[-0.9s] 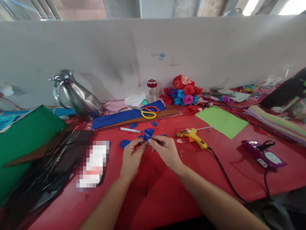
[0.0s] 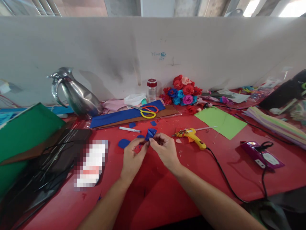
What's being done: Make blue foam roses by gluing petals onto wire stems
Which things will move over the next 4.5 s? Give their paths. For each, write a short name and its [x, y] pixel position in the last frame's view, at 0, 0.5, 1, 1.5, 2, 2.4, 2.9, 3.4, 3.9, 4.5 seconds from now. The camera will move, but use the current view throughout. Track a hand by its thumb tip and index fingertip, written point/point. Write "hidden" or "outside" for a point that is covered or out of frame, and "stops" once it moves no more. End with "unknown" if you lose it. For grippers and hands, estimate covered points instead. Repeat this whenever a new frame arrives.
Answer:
blue foam rose on wire stem: [151, 134] [149, 134] [146, 135] [143, 133] [143, 133] [141, 137] [147, 139] [148, 140] [141, 137] [145, 138]
right hand: [150, 139]/[151, 143] [149, 141]/[150, 144] [148, 143]/[146, 141] [147, 139]/[147, 140] [147, 139]/[150, 140] [144, 145]/[148, 142] [154, 137]/[154, 142] [154, 136]/[155, 141] [154, 137]/[155, 141] [151, 139]/[152, 142]

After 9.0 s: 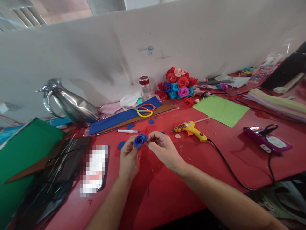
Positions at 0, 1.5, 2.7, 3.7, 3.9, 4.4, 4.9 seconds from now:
blue foam rose on wire stem: [140, 141] [143, 142] [139, 139] [143, 137] [139, 143] [143, 134] [119, 131]
left hand: [143, 142]/[140, 140] [146, 147]/[145, 143] [143, 143]/[143, 141] [146, 144]/[144, 140] [145, 145]/[141, 141] [145, 143]/[143, 139] [124, 136]/[123, 137]
right hand: [148, 144]/[147, 143] [149, 138]/[151, 142] [148, 137]/[150, 143] [143, 143]/[146, 144] [142, 146]/[145, 150] [145, 140]/[145, 141] [148, 139]/[146, 139]

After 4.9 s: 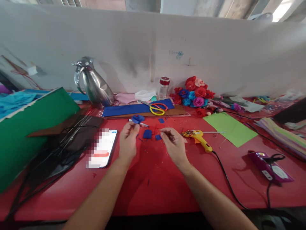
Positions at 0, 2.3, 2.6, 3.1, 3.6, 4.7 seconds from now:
blue foam rose on wire stem: [138, 119] [131, 123] stops
left hand: [141, 125]/[140, 125] [141, 124]/[137, 126] [146, 128]/[138, 130] [146, 129]/[139, 132] [146, 131]/[142, 129] [145, 129]/[144, 127]
right hand: [161, 134]/[159, 133] [148, 128]/[145, 129] [149, 128]/[147, 131] [151, 127]/[149, 129] [147, 127]/[148, 124] [147, 128]/[146, 127]

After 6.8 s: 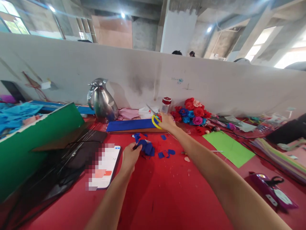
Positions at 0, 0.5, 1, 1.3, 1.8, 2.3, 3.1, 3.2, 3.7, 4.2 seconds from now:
blue foam rose on wire stem: [137, 137] [134, 137] [131, 137] [129, 137] [131, 139] [130, 139] [130, 141] [129, 141] [125, 140] [118, 140]
scissors with yellow and red handles: [155, 118] [157, 180] [156, 176] [156, 172] [156, 168] [155, 167] [154, 166] [153, 166] [158, 154] [161, 126]
blue foam petal piece: [145, 146] [142, 140] [142, 140] [141, 140] [143, 141] [144, 142] [143, 142] [142, 143] [136, 142] [136, 145]
right hand: [159, 126]/[158, 117] [157, 180]/[150, 185] [152, 174]/[147, 183] [150, 171]/[146, 176] [149, 165]/[148, 176] [148, 163]/[148, 174] [152, 160]/[147, 175] [152, 161]/[147, 175] [155, 148]/[154, 165] [161, 128]/[161, 123]

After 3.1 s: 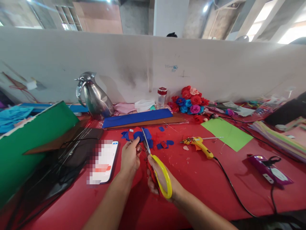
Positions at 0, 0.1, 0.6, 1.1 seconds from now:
blue foam rose on wire stem: [125, 135] [125, 136] [121, 135] [113, 136]
scissors with yellow and red handles: [151, 158] [151, 158] [154, 146] [158, 118]
blue foam petal piece: [139, 136] [138, 136] [133, 136] [133, 139]
left hand: [142, 137]/[135, 143] [141, 137]/[134, 143] [136, 139]/[129, 142] [130, 137]/[125, 138]
right hand: [149, 153]/[146, 167] [149, 153]/[146, 167] [151, 141]/[151, 157] [159, 120]/[158, 116]

